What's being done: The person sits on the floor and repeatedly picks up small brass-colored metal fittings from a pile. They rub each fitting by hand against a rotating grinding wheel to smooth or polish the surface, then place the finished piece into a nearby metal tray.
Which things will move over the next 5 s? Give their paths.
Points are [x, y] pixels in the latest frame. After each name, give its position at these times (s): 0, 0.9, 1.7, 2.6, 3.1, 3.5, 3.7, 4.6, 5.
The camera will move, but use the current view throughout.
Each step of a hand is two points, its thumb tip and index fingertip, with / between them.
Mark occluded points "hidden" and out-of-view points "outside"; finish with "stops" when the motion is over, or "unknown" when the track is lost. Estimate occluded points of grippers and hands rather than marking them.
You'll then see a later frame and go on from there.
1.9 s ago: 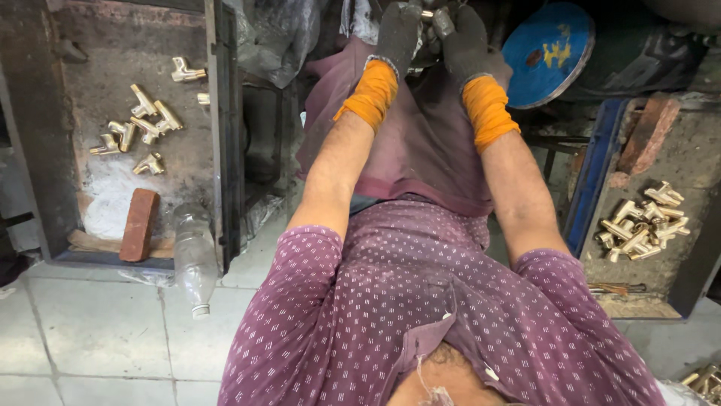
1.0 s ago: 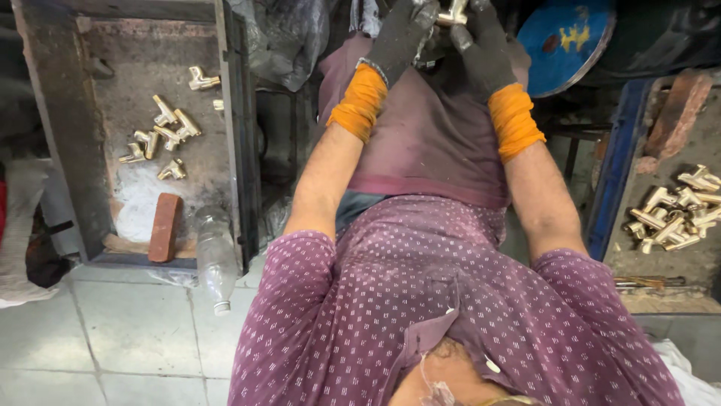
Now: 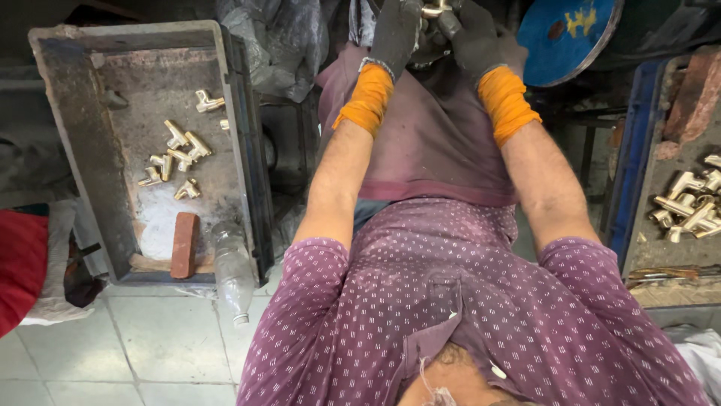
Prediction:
brass tee fitting: [436, 9] [429, 12] [422, 8] [431, 55] [432, 63] [405, 86] [376, 106] [311, 111] [282, 113]
left hand: [417, 3]/[416, 8] [413, 4]/[415, 11] [407, 1]/[406, 7] [416, 78]/[413, 56] [419, 92]/[420, 69] [409, 106]/[407, 78] [395, 114]/[388, 85] [212, 147]/[202, 140] [304, 112]/[280, 91]
right hand: [446, 21]/[462, 6] [443, 11]/[448, 12] [434, 6]/[426, 17] [449, 78]/[455, 44] [447, 82]/[456, 48] [438, 100]/[446, 70] [434, 108]/[435, 83] [452, 104]/[452, 88] [618, 101]/[619, 102]

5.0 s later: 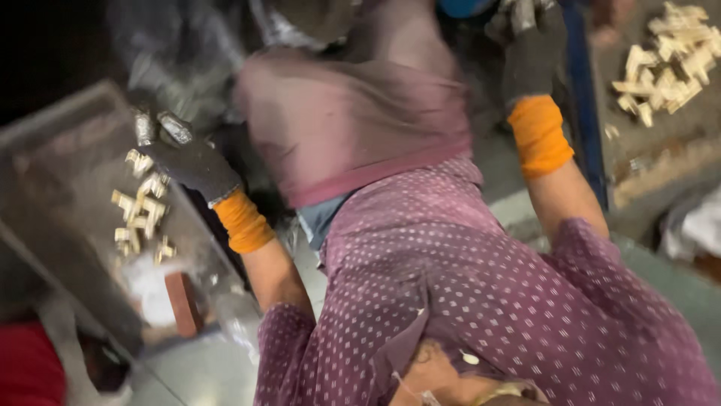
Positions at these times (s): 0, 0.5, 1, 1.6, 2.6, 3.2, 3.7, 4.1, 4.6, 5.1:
left hand: [211, 116]/[174, 103] [278, 66]/[266, 32] [258, 48]/[249, 11] [254, 50]/[243, 12] [369, 7]/outside outside outside outside outside outside
right hand: outside [599, 85]/[603, 79] [581, 89]/[581, 81] [593, 80]/[595, 67] outside outside outside [334, 14]/outside outside outside

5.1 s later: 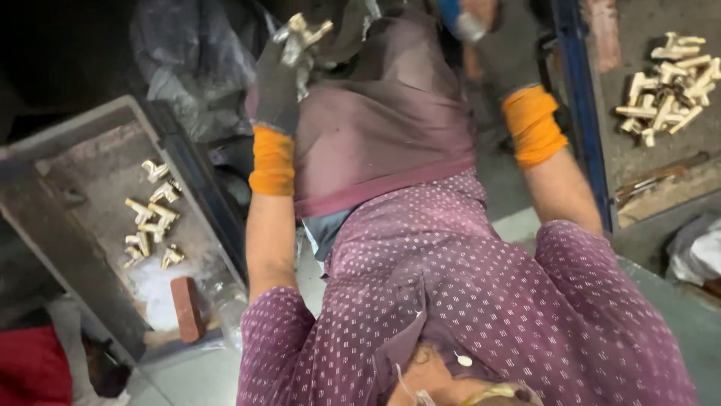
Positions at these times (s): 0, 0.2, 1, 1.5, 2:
brass tee fitting: [308, 30] [308, 36] [331, 43] [333, 28] [337, 33]
worn reddish-brown polishing compound bar: [478, 25] [498, 28] [581, 39] stops
left hand: [297, 39]/[302, 29] [293, 44]/[299, 29] [310, 54]/[314, 44] [322, 33]/[327, 39] [320, 29]/[331, 32]
right hand: [465, 29]/[487, 6] [555, 10]/[577, 0] [466, 9]/outside [348, 30]/[359, 26] [346, 21]/[347, 26]

